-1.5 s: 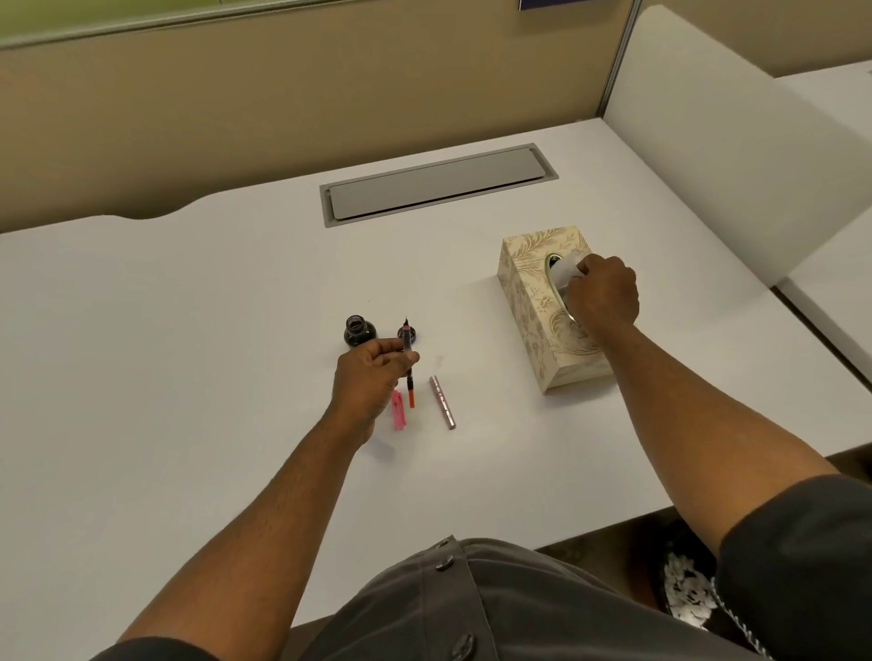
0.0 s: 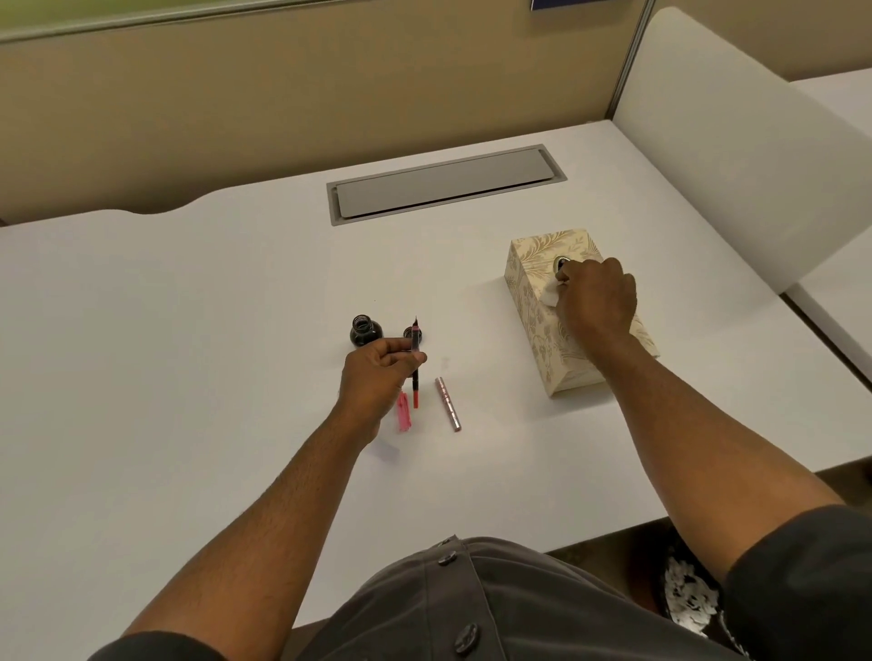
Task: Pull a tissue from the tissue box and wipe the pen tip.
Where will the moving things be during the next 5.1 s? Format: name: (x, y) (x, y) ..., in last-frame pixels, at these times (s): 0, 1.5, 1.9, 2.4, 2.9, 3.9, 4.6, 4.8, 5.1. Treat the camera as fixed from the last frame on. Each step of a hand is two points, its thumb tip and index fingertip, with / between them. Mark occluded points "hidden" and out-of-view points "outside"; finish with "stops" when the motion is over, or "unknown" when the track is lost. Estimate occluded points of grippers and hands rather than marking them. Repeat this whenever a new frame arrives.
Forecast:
white tissue: (552, 290) (504, 293) (434, 317) (425, 326) (421, 335) (457, 314) (415, 337) (417, 346) (416, 346)
fountain pen nib section with ink converter: (416, 364) (422, 355) (429, 359) (415, 353) (408, 357) (397, 357) (399, 361) (392, 361) (399, 350)
left hand: (423, 356)/(415, 344) (429, 347)/(421, 336) (435, 351)/(429, 342) (421, 353)/(415, 351) (412, 364)/(409, 357) (390, 367)/(391, 366) (408, 363)/(398, 361) (389, 367)/(387, 367) (381, 373)/(388, 371)
right hand: (573, 286)/(568, 276) (506, 300)/(500, 295) (447, 326)/(446, 319) (434, 324)/(429, 323) (423, 341)/(433, 321) (457, 320)/(461, 311) (414, 345)/(415, 335) (418, 350)/(415, 339) (417, 348)/(411, 345)

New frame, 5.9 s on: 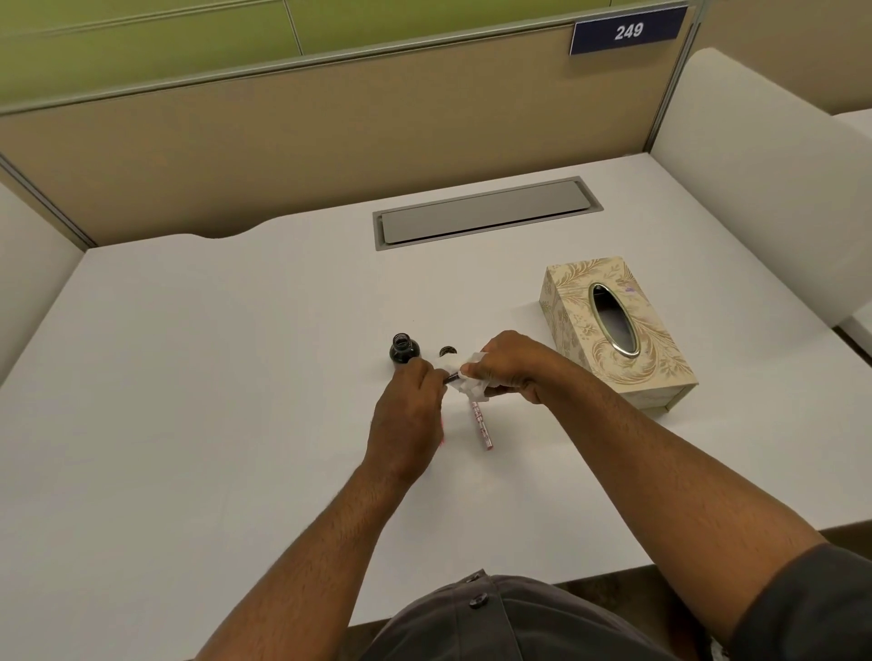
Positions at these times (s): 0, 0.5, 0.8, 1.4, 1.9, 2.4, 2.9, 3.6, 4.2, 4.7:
white tissue: (467, 377) (472, 382) (475, 379) (445, 363) (448, 357) (457, 340) (471, 337) (450, 348) (483, 329) (429, 360)
fountain pen nib section with ink converter: (450, 377) (450, 381) (431, 372) (428, 360) (423, 361) (423, 369) (416, 352) (428, 353) (409, 353) (409, 370)
left hand: (430, 411)/(441, 383) (435, 398)/(441, 382) (410, 389)/(420, 372) (405, 371)/(416, 367) (422, 369)/(421, 367) (418, 376)/(419, 372) (414, 361)/(416, 351) (420, 366)/(420, 366) (387, 364)/(394, 369) (397, 378)/(401, 371)
right hand: (462, 374)/(474, 375) (466, 378)/(471, 383) (473, 371)/(472, 377) (442, 356)/(434, 355) (438, 347)/(433, 350) (457, 331)/(453, 327) (476, 343)/(457, 327) (439, 353)/(439, 333) (471, 327)/(474, 313) (447, 377)/(429, 357)

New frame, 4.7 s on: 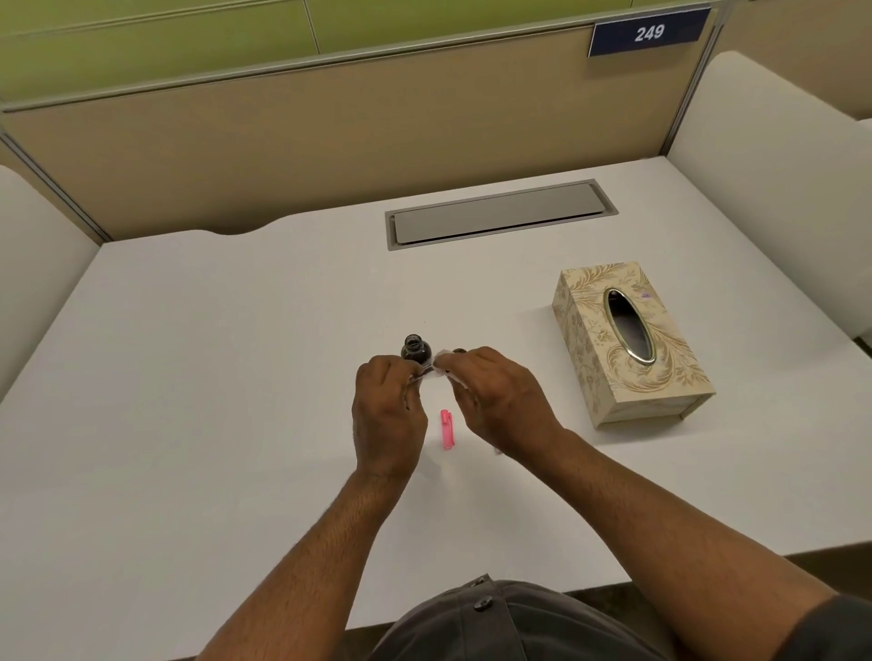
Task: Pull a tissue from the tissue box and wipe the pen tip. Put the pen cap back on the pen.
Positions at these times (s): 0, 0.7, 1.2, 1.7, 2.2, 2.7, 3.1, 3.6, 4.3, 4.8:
white tissue: (443, 363) (493, 354) (484, 362) (456, 381) (439, 389) (432, 388) (416, 376) (419, 373) (418, 394) (414, 390)
fountain pen nib section with ink converter: (422, 372) (422, 366) (428, 384) (440, 384) (429, 389) (415, 386) (398, 376) (401, 374) (411, 370) (407, 362)
silvery pink pen barrel: (492, 428) (492, 428) (492, 428) (492, 428) (492, 428) (491, 425) (457, 441) (433, 444) (431, 401) (428, 399)
left hand: (410, 380)/(415, 373) (428, 375)/(419, 362) (440, 373)/(438, 364) (444, 369)/(453, 364) (432, 372)/(440, 368) (417, 366)/(425, 362) (400, 355)/(407, 351) (402, 353)/(406, 353) (414, 369)/(415, 367) (413, 365)/(414, 362)
right hand: (460, 381)/(443, 360) (492, 357)/(479, 340) (494, 358)/(505, 360) (480, 376)/(457, 369) (441, 382)/(432, 379) (482, 415)/(501, 419) (442, 433)/(451, 437) (420, 432)/(428, 438) (420, 411)/(445, 410) (421, 413)/(434, 410)

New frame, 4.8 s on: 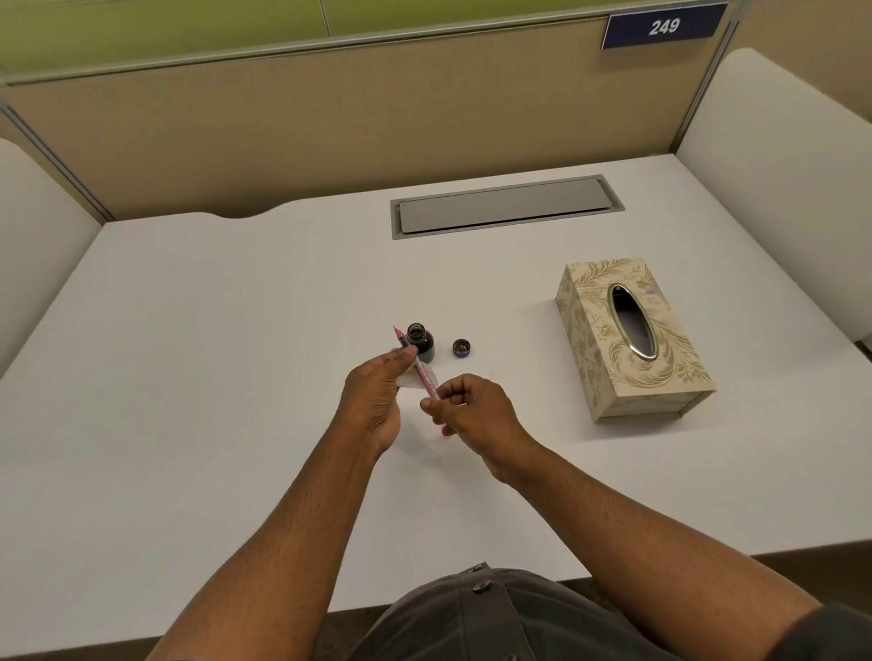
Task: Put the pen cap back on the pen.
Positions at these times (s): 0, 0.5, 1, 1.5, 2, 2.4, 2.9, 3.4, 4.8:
white tissue: (416, 377) (407, 380) (412, 378) (411, 380) (406, 381) (400, 376) (405, 378) (403, 381) (402, 402)
left hand: (416, 353)/(417, 350) (412, 354)/(413, 353) (413, 353)/(416, 354) (409, 360)/(416, 354) (401, 340)/(408, 357) (390, 343)/(404, 348) (405, 340)/(413, 354) (407, 333)/(409, 355) (421, 345)/(425, 358)
right hand: (423, 401)/(435, 399) (437, 393)/(423, 411) (433, 398)/(422, 412) (435, 404)/(423, 415) (432, 398)/(425, 406) (439, 383)/(424, 398) (426, 385)/(426, 398) (428, 381)/(433, 386) (432, 374)/(419, 391)

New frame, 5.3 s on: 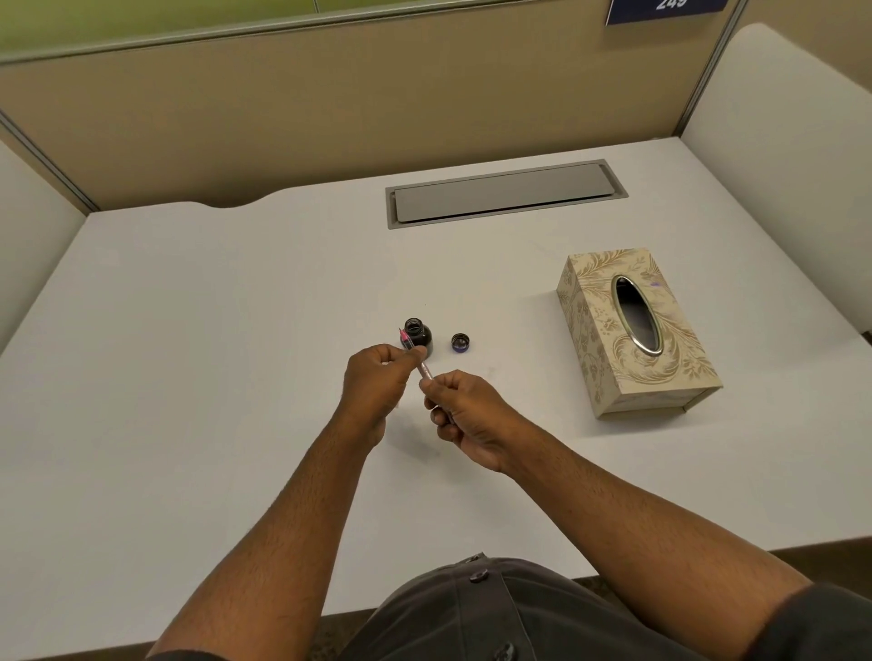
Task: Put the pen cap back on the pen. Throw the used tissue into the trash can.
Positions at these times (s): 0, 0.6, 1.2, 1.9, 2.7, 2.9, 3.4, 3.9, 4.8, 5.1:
white tissue: hidden hidden hidden (407, 412) hidden hidden hidden (408, 428) (472, 447) (562, 507)
fountain pen nib section with ink converter: (411, 349) (413, 353) (418, 356) (424, 360) (484, 377) (482, 384) stops
silvery pink pen barrel: (429, 382) (430, 382) (441, 402) (444, 411) (491, 416) (489, 419) (486, 413) (487, 416) stops
left hand: (421, 342)/(415, 364) (420, 347)/(419, 370) (423, 353)/(423, 374) (429, 357)/(437, 368) (421, 415)/(406, 397) (415, 433)/(397, 403) (413, 439)/(395, 405) (408, 363)/(425, 387) (474, 428)/(487, 413) (563, 502)/(581, 482)
right hand: (421, 380)/(421, 392) (422, 378)/(422, 392) (432, 371)/(417, 396) (435, 385)/(423, 400) (486, 400)/(491, 394) (484, 409)/(490, 407) (482, 414)/(489, 410) (468, 396)/(480, 390) (481, 445)/(478, 434) (575, 514)/(574, 494)

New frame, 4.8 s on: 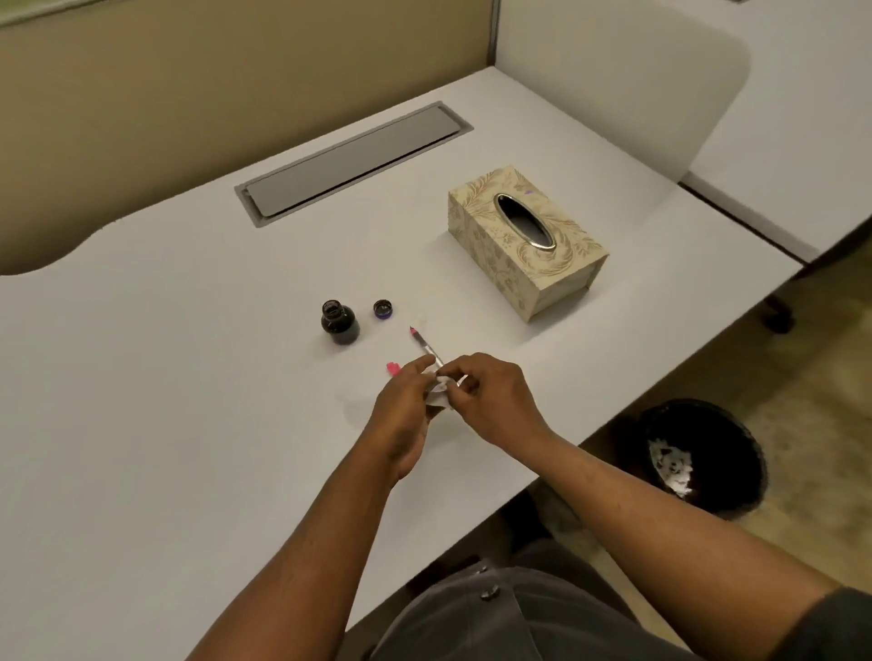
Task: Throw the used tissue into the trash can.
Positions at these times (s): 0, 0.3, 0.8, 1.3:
white tissue: (440, 391) (534, 404) (769, 436) (797, 440)
left hand: (434, 374)/(439, 357) (534, 398)/(541, 377) (753, 402)/(742, 363) (808, 346)/(789, 303)
right hand: (447, 385)/(440, 377) (546, 404)/(539, 389) (790, 445)/(787, 429) (815, 449)/(810, 438)

